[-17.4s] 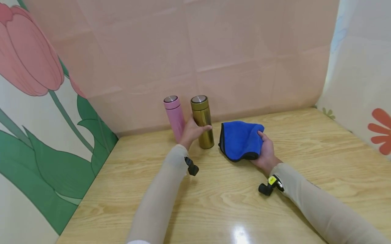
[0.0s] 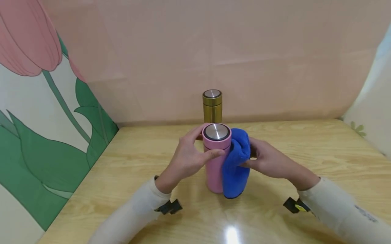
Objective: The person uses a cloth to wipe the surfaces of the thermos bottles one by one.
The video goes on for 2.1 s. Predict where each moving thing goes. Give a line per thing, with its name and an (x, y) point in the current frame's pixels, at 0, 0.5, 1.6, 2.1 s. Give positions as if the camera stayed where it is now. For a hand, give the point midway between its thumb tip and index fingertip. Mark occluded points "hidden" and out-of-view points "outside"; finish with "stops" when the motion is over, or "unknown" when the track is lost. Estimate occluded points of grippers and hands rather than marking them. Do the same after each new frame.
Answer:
blue cloth with black trim: hidden (235, 169) (236, 165) (238, 156)

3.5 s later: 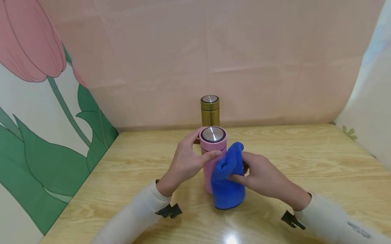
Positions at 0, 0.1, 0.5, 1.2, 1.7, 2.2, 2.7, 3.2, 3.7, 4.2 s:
pink thermos bottle: hidden (210, 161) (215, 161) (214, 147) (214, 148) (215, 163) (215, 161) (214, 147) (216, 154) (215, 161)
blue cloth with black trim: hidden (225, 177) (216, 191) (218, 181) (218, 179) (217, 192) (217, 189) (219, 179) (220, 181) (220, 186)

